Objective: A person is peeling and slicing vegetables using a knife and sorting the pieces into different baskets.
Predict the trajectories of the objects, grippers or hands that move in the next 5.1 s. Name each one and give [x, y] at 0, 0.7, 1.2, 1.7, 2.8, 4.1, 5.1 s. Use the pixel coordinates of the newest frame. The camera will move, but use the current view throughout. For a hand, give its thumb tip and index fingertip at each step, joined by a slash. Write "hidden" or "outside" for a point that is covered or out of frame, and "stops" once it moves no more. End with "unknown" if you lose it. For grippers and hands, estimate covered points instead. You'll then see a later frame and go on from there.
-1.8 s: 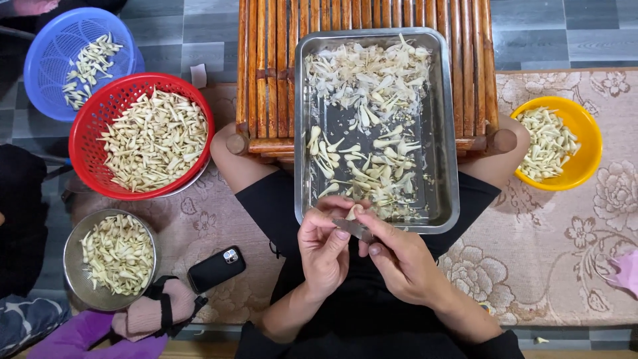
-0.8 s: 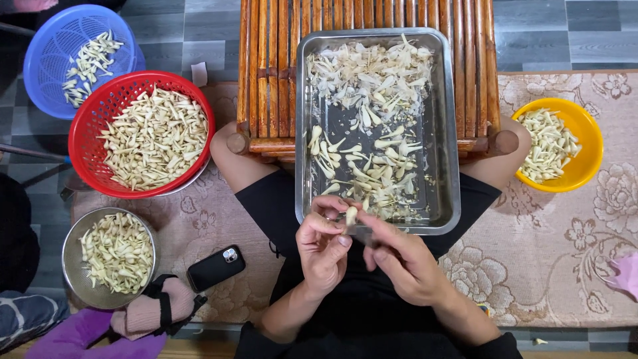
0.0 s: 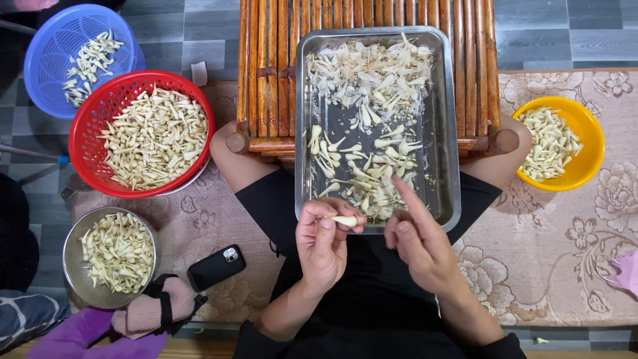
small knife with yellow handle: [397, 207] [361, 232] [362, 234] [362, 233] [361, 225] [384, 221] [364, 258]
pale scallion bulb: [346, 220] [348, 217] [348, 219] [347, 216] [352, 214] [350, 210] [349, 242]
left hand: [328, 215]/[334, 215] [344, 216]/[353, 210] [345, 217]/[355, 213] [346, 217]/[356, 209] [351, 217]/[348, 201] [339, 216]/[346, 206] [352, 247]/[343, 241]
right hand: [406, 222]/[396, 178] [379, 255]/[358, 218] [379, 255]/[358, 222] [378, 253]/[355, 218] [373, 242]/[353, 207] [389, 240]/[378, 202] [378, 273]/[356, 240]

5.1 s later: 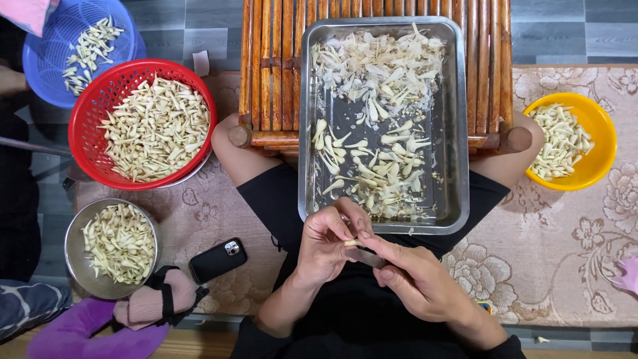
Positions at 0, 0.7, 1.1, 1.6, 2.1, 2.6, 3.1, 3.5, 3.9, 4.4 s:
small knife with yellow handle: [367, 258] [380, 249] [379, 250] [381, 242] [385, 233] [370, 238] [372, 243] [389, 231] [408, 231] [371, 239]
pale scallion bulb: [352, 242] [369, 230] [371, 230] [362, 230] [366, 224] [373, 223] [373, 220] [367, 220] [359, 220] [360, 223]
left hand: [355, 248]/[345, 241] [368, 248]/[352, 235] [372, 249]/[357, 236] [365, 237]/[358, 230] [356, 227]/[353, 224] [365, 236]/[360, 232] [363, 237]/[358, 231] [363, 232]/[355, 228] [343, 218]/[347, 221] [345, 225]/[346, 229]
right hand: [381, 274]/[359, 239] [392, 267]/[369, 234] [388, 264]/[365, 236] [394, 252]/[373, 224] [401, 249]/[384, 202] [386, 252]/[364, 227] [390, 258]/[373, 232] [398, 242]/[381, 218] [411, 238]/[398, 196] [382, 254]/[370, 222]

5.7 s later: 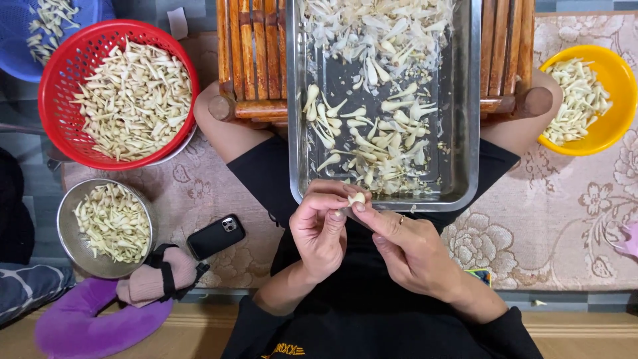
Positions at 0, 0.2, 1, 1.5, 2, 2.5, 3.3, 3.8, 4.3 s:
small knife with yellow handle: [360, 218] [359, 213] [357, 219] [362, 213] [373, 219] [369, 215] [371, 211] [359, 225] [369, 213]
left hand: [341, 214]/[347, 205] [343, 212]/[338, 203] [347, 221]/[337, 217] [348, 210]/[343, 210] [341, 209]/[336, 203] [347, 218]/[339, 211] [342, 213]/[339, 211] [342, 207]/[344, 200] [358, 229]/[349, 192]
right hand: [378, 236]/[357, 210] [378, 235]/[359, 205] [377, 240]/[355, 212] [379, 231]/[359, 206] [382, 239]/[370, 188] [380, 233]/[361, 202] [381, 227]/[362, 197] [377, 240]/[355, 193] [382, 232]/[362, 198]

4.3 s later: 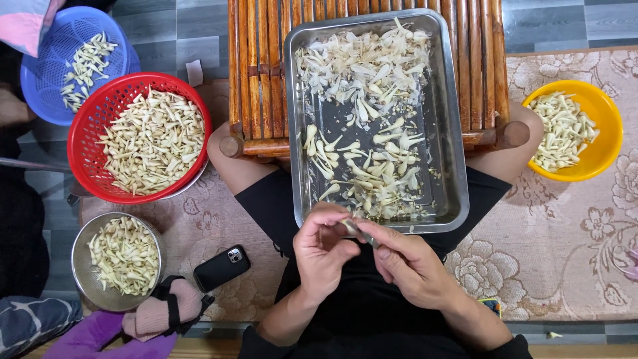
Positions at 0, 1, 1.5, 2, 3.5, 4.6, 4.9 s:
small knife with yellow handle: [367, 237] [375, 231] [367, 244] [403, 236] [376, 283] [379, 264] [377, 263]
pale scallion bulb: [350, 227] [342, 226] [346, 233] [389, 246] hidden hidden hidden
pale scallion bulb: [311, 133] [311, 133] [311, 133] [311, 133] hidden [386, 253] [382, 250]
left hand: [356, 249]/[347, 217] [340, 232]/[336, 223] [347, 240]/[338, 236] [391, 257]/[377, 251] [328, 148]/[335, 146] [384, 266]/[382, 250] [385, 263]/[381, 246]
right hand: [380, 255]/[360, 224] [384, 256]/[374, 204] [377, 262]/[359, 229] [403, 247]/[394, 204] [385, 314]/[362, 331] [403, 281]/[388, 253] [400, 279]/[386, 252]

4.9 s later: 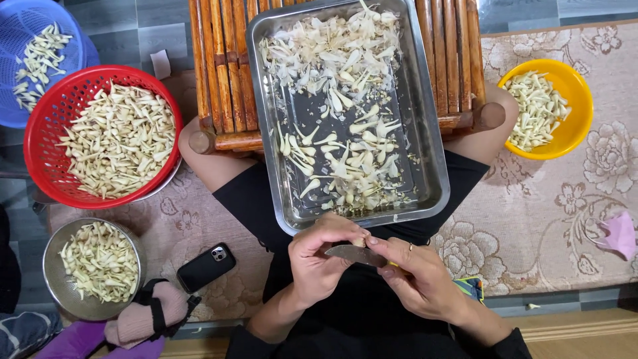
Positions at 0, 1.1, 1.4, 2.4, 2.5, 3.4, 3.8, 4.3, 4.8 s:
small knife with yellow handle: [359, 255] [357, 249] [353, 242] [350, 253] [350, 252] [355, 252] [354, 252] [351, 243] [356, 243]
pale scallion bulb: [359, 240] [354, 239] [359, 236] [344, 243] [346, 246] [355, 244] [355, 245] [359, 240] [352, 238]
left hand: [365, 254]/[360, 238] [359, 246]/[346, 225] [362, 248]/[345, 222] [348, 250]/[347, 234] [351, 250]/[350, 238] [354, 250]/[355, 235] [357, 251]/[356, 239] [364, 249]/[361, 233] [359, 245]/[353, 229]
right hand: [383, 270]/[367, 244] [378, 269]/[362, 246] [376, 261]/[367, 243] [373, 274]/[358, 235] [371, 273]/[356, 237] [378, 271]/[364, 241] [376, 274]/[364, 244] [375, 264]/[366, 240] [379, 265]/[359, 230]

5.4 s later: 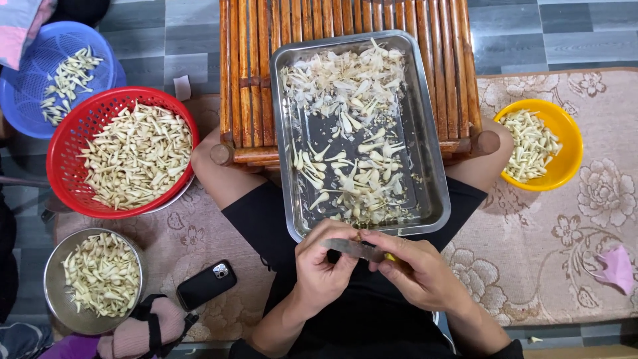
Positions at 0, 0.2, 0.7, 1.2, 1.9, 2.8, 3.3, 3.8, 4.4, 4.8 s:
small knife with yellow handle: [356, 249] [358, 249] [351, 242] [345, 229] [367, 212] [360, 241] [364, 243] [356, 234] [370, 243] [352, 233]
pale scallion bulb: [357, 236] [355, 237] hidden hidden [347, 227] [349, 227] [353, 229] [352, 228] [355, 228] [349, 223]
left hand: [363, 250]/[360, 235] [362, 248]/[359, 237] [357, 243]/[356, 234] [360, 239]/[361, 234] [347, 232]/[352, 225] [351, 234]/[349, 230] [351, 230]/[355, 223] [352, 236]/[353, 227] [350, 230]/[353, 220] [349, 231]/[348, 220]
right hand: [382, 270]/[364, 238] [383, 270]/[364, 239] [374, 262]/[362, 239] [367, 250]/[366, 236] [391, 249]/[386, 208] [376, 260]/[361, 231] [385, 259]/[364, 231] [372, 250]/[351, 225] [380, 245]/[360, 219] [369, 253]/[351, 225]

